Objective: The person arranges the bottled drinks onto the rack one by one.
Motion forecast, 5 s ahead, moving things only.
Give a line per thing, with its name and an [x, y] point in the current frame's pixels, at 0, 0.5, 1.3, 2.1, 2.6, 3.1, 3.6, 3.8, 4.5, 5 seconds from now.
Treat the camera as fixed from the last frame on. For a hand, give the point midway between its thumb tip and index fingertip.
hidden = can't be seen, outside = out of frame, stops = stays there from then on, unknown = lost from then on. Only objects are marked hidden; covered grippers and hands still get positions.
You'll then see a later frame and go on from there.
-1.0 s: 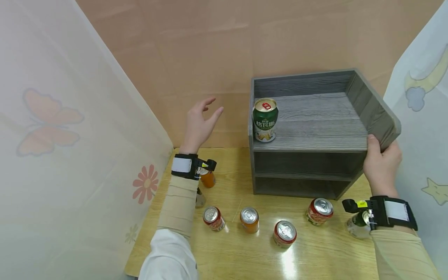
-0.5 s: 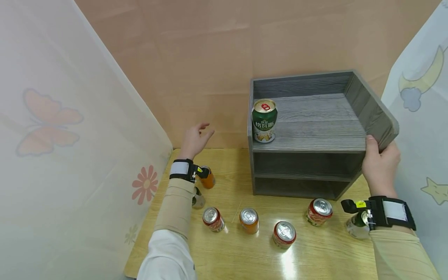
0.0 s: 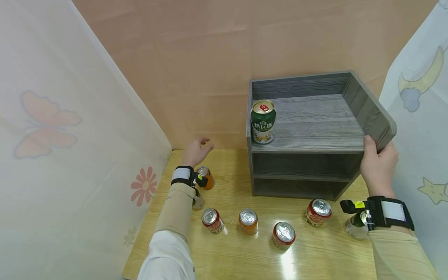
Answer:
orange soda can: [206, 178] [206, 178] [208, 180] [209, 181] [212, 183] [212, 183] [213, 183] [214, 183] [225, 178] [229, 181]
left hand: [215, 142] [216, 158] [211, 173] [210, 179] [215, 180] [215, 180] [216, 181] [217, 180] [229, 176] [235, 178]

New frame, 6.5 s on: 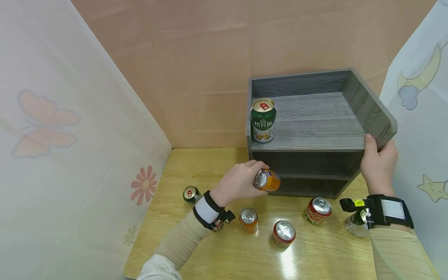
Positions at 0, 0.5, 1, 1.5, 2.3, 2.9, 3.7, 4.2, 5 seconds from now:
orange soda can: [267, 180] [273, 173] [275, 170] [275, 167] [276, 163] [276, 163] hidden hidden [267, 161]
left hand: [271, 183] [279, 174] [282, 170] [281, 167] [278, 164] [275, 159] [280, 158] [278, 159] [284, 176]

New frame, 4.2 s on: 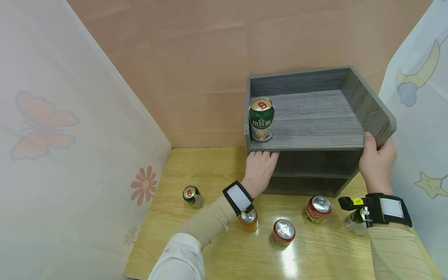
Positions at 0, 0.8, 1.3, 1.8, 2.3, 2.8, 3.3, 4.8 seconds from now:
green kvass can: [193, 197] [193, 197] [193, 197] [193, 197] [193, 197] [193, 197] [196, 199] [202, 189]
left hand: [277, 158] [283, 174] [255, 154] [213, 141] [201, 160] [196, 185] [201, 189] [204, 186]

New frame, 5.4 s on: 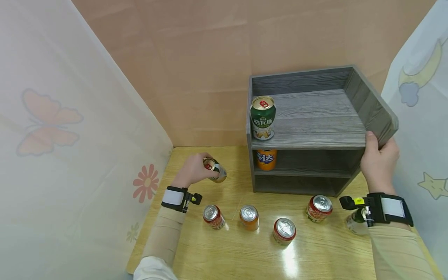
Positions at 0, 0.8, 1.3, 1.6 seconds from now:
green kvass can: [216, 170] [218, 140] [219, 112] [234, 95]
left hand: [219, 169] [222, 139] [223, 112] [237, 101]

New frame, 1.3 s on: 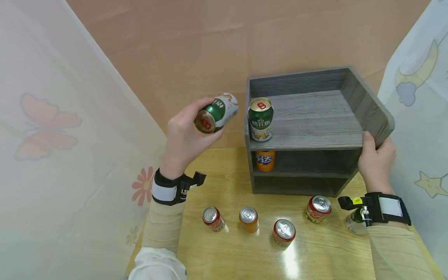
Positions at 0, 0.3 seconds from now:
green kvass can: [217, 114] [232, 97]
left hand: [221, 114] [235, 103]

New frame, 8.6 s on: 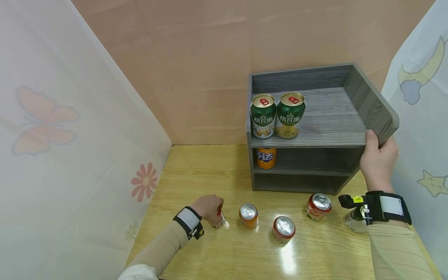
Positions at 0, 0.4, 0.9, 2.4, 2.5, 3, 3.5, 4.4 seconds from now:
red soda can: [219, 218] [223, 205] [229, 193] [264, 192] [265, 192] [269, 193] hidden hidden
left hand: [222, 217] [226, 207] [231, 194] [271, 194] [272, 194] [275, 195] [284, 192] [281, 189]

